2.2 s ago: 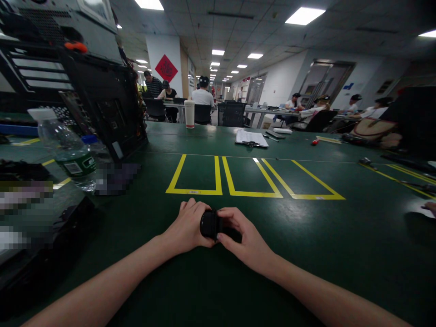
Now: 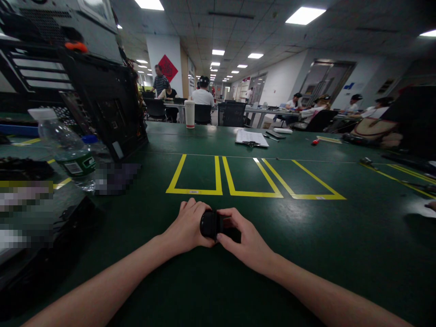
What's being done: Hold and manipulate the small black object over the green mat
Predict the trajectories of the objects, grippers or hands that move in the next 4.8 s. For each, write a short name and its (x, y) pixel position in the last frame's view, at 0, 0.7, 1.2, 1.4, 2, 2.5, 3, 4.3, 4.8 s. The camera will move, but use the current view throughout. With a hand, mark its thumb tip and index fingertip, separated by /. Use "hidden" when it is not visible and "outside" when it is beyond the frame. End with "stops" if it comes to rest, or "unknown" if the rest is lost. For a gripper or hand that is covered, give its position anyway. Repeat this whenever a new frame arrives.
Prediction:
right hand: (221, 237)/(216, 216) (225, 229)/(222, 210) (217, 230)/(217, 217) (217, 230)/(215, 217) (220, 233)/(215, 213) (221, 230)/(217, 221) (219, 222)/(216, 218) (221, 226)/(217, 214) (221, 226)/(217, 217)

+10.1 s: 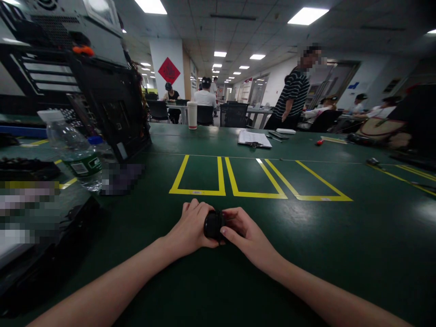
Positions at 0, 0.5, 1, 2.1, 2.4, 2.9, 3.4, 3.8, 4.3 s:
right hand: (224, 229)/(222, 216) (225, 227)/(223, 218) (225, 229)/(223, 220) (225, 229)/(222, 217) (224, 236)/(222, 220) stops

